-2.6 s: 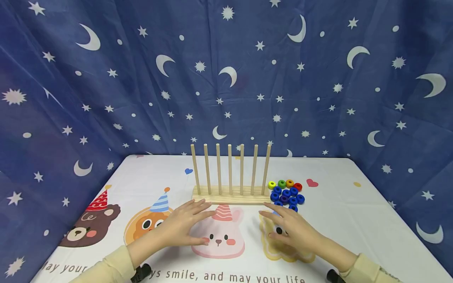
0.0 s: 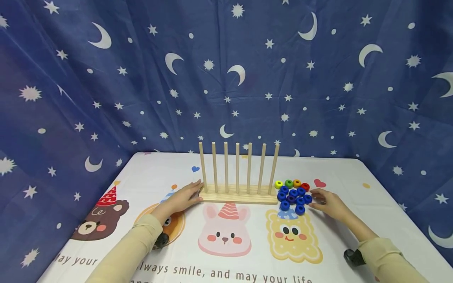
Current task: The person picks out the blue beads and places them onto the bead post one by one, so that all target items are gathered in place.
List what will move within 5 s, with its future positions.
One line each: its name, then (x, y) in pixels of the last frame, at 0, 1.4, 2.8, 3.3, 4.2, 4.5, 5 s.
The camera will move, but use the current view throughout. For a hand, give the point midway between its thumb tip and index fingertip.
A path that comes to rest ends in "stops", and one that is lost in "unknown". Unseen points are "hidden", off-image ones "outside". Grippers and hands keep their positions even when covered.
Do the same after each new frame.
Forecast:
blue wooden bead: (308, 199) (309, 198) (290, 200) (277, 199) (262, 191) (256, 185) (241, 176)
right hand: (308, 199) (308, 199) (288, 200) (276, 198) (261, 192) (255, 186) (240, 177)

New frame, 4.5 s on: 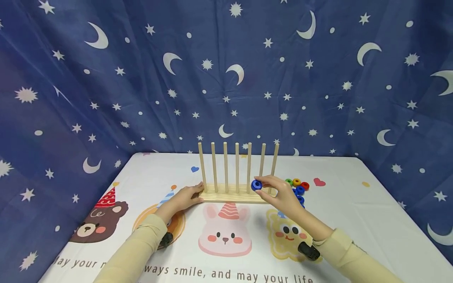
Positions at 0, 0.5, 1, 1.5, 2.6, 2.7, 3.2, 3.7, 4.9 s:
blue wooden bead: (256, 185) (240, 177) (229, 164) (221, 157) (213, 140) (212, 138) (212, 137) (213, 139) (216, 190)
right hand: (255, 186) (240, 177) (229, 165) (221, 158) (212, 141) (211, 140) (211, 138) (211, 140) (211, 144)

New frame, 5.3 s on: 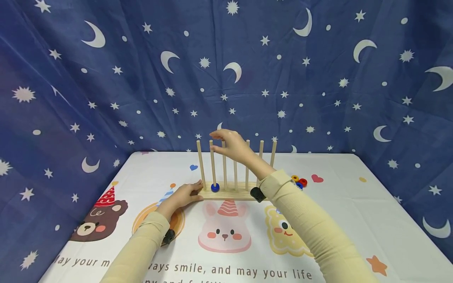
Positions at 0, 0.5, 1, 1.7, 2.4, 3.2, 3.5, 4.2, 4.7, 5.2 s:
right hand: (209, 142) (208, 141) (210, 141) (218, 146) (243, 162) (268, 177) (275, 183) (286, 196) (290, 201) (293, 204)

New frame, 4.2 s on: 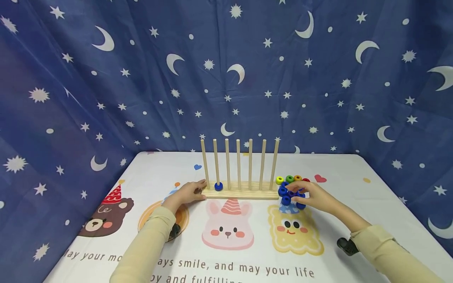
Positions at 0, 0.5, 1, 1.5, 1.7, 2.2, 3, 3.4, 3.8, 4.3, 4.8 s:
blue wooden bead: (301, 204) (301, 204) (301, 204) (299, 205) (299, 204) (292, 198) (269, 190) (260, 184) (250, 179) (241, 168) (235, 163)
right hand: (289, 194) (293, 201) (296, 203) (297, 208) (297, 207) (290, 201) (267, 191) (257, 185) (247, 180) (239, 169) (233, 163)

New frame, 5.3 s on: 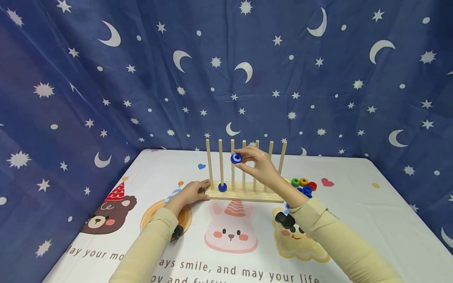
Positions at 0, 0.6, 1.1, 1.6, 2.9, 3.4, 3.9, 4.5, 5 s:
blue wooden bead: (236, 158) (228, 149) (223, 142) (222, 135) (220, 138) (222, 183) stops
right hand: (235, 159) (228, 149) (222, 143) (220, 136) (219, 138) (218, 140) (220, 139) (221, 137) (226, 142)

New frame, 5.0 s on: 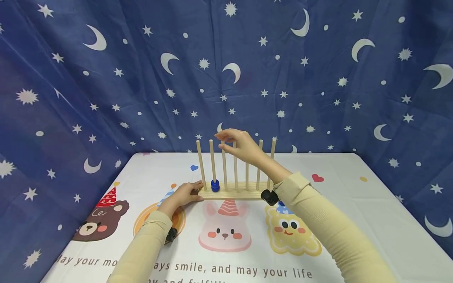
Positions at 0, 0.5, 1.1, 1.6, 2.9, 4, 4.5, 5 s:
right hand: (216, 142) (233, 149) (263, 162) (282, 169) (299, 185) (299, 192) (297, 195) (296, 199)

